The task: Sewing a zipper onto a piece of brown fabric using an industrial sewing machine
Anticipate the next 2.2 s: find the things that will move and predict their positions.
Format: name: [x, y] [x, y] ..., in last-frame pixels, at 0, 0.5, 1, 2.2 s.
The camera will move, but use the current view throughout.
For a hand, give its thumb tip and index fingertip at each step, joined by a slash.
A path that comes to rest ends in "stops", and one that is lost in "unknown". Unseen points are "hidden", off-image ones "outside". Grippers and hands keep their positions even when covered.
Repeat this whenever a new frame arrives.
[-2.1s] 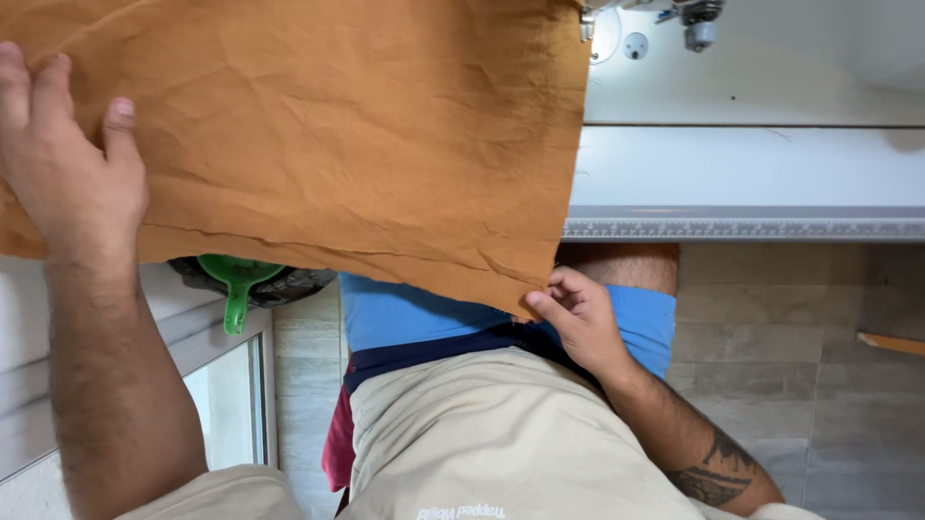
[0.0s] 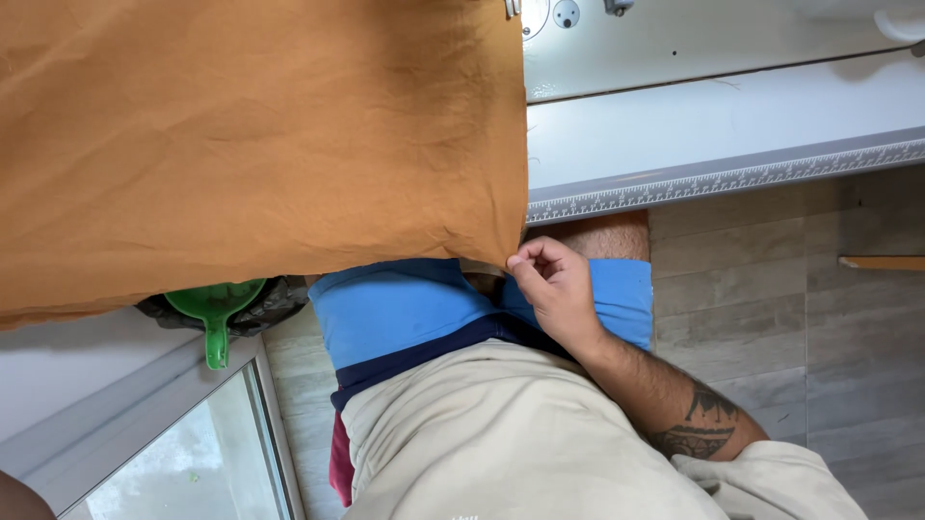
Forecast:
brown fabric piece: [260, 130] [271, 120] [280, 87] [270, 39]
right hand: [514, 258]/[517, 265] [494, 256]/[498, 222] [500, 232]/[504, 200] [872, 85]/outside

